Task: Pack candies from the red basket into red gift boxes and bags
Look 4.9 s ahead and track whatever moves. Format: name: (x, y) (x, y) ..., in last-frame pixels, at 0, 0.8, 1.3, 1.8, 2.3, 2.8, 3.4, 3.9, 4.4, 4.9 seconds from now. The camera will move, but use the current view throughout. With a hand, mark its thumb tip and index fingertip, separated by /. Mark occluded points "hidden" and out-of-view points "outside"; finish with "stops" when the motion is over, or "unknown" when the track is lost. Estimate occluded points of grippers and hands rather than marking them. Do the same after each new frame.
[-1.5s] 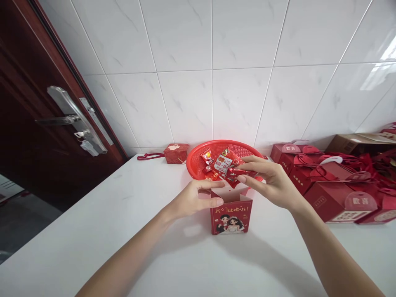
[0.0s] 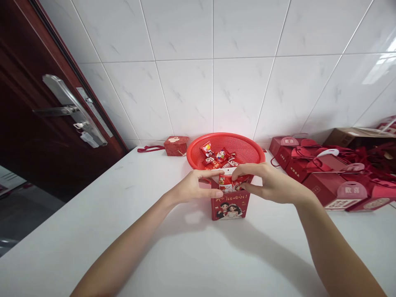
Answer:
red gift bag with wedding couple picture: (230, 200) (230, 199) (227, 196) (231, 193) (228, 194) (230, 201) (288, 224) (368, 223) outside outside
left hand: (224, 195)/(227, 171) (223, 190)/(226, 172) (220, 181)/(223, 165) (219, 176)/(219, 163) (219, 175)/(217, 162) (219, 178)/(217, 171) (233, 194)/(235, 174) (223, 185)/(227, 179) (222, 185)/(227, 180) (230, 208)/(235, 206)
right hand: (243, 184)/(235, 184) (229, 184)/(234, 195) (243, 175)/(240, 165) (240, 172)/(244, 175) (238, 169)/(241, 173) (240, 166)/(243, 177) (319, 208)/(313, 205) unknown

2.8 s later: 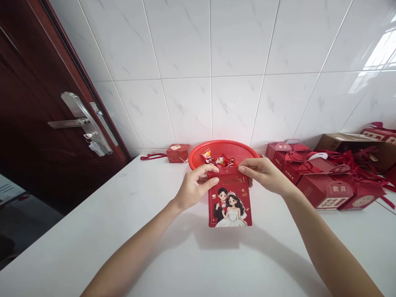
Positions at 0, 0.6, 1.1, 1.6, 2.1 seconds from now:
red gift bag with wedding couple picture: (230, 198) (280, 216) (352, 215) outside outside
left hand: (220, 179)/(218, 174) (232, 193)/(233, 176) (223, 187)/(227, 182) (222, 188)/(227, 182) (230, 209)/(235, 207)
right hand: (237, 168)/(240, 178) (304, 200)/(301, 201) unknown

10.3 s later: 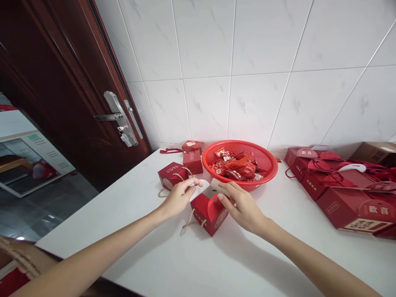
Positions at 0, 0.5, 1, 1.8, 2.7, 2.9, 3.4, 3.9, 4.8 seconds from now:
red gift box with rope handle and white interior: (210, 210) (207, 222) (205, 229) (234, 218) stops
red plastic bag: (241, 165) (241, 165) (241, 165) (241, 165) (234, 159) (234, 154) (238, 159) (244, 165) (237, 161)
left hand: (197, 186)/(203, 185) (205, 202)/(203, 193) (179, 241)/(206, 194) (212, 222)/(230, 185) (227, 158)/(229, 160) (225, 145)/(225, 147) (231, 153)/(233, 150) (236, 163)/(236, 165) (232, 150)/(231, 149)
right hand: (220, 193)/(215, 186) (219, 198)/(224, 202) (215, 212)/(220, 209) (245, 233)/(234, 196) (240, 163)/(239, 164) (247, 153)/(250, 159) (254, 151)/(252, 152) (260, 143)/(263, 144) (244, 145)/(243, 145)

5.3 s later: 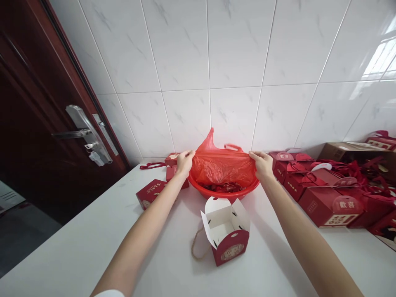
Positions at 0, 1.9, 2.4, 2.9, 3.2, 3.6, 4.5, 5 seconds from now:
red plastic bag: (223, 166) (172, 121) (157, 146) (145, 167) stops
small bunch of red candy packets: hidden hidden (222, 178) (222, 178) (222, 178) (222, 167) (237, 162) (235, 162)
left hand: (198, 149)/(196, 156) (146, 113)/(137, 113) unknown
right hand: (246, 150)/(248, 154) (256, 148)/(255, 147) (262, 164)/(262, 166) (238, 176)/(238, 176) (225, 187)/(223, 177) (225, 174)/(224, 169) (236, 161)/(238, 162) (234, 164)/(235, 163)

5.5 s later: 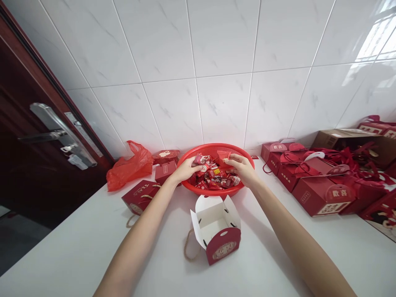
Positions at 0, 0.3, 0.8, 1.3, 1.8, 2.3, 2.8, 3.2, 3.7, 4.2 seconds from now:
small bunch of red candy packets: (224, 158) (224, 159) (222, 164) (227, 163) (229, 159) (229, 159) (230, 159) (230, 160) (232, 157) (232, 158)
left hand: (207, 168)/(205, 164) (207, 166)/(204, 154) (223, 170)/(219, 158) (219, 161)/(218, 161) (213, 185)/(215, 181) (216, 185)/(216, 182) (223, 189)/(217, 183) (223, 190)/(216, 186) (223, 186)/(214, 183) (213, 158)/(210, 158)

